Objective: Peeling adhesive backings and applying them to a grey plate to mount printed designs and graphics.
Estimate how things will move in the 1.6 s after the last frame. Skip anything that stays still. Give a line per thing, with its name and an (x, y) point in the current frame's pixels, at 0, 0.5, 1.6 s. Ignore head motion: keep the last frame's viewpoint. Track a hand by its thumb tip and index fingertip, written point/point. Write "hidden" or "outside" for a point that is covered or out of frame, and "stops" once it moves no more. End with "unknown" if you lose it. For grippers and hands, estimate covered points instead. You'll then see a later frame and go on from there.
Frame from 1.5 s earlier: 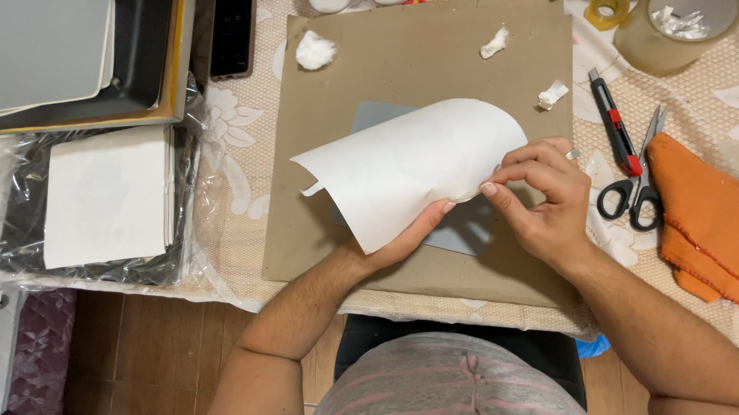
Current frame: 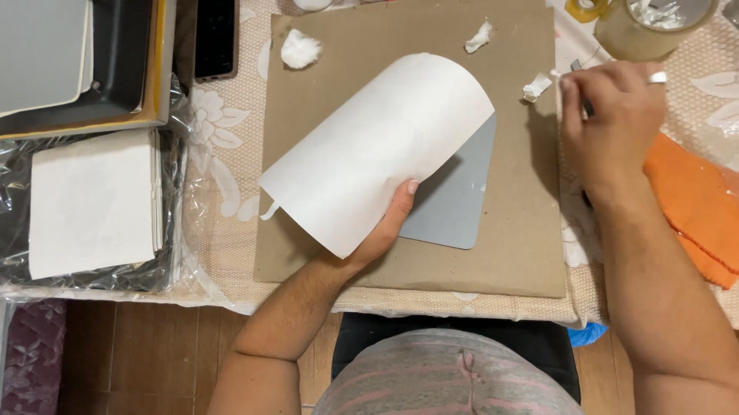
white paper sheet: (375, 150) (419, 139) (424, 133)
left hand: (414, 187)/(406, 147) (395, 226)/(393, 178) (426, 183)/(432, 178)
right hand: (575, 73)/(569, 80) (557, 93)/(565, 55) (485, 165)/(497, 175)

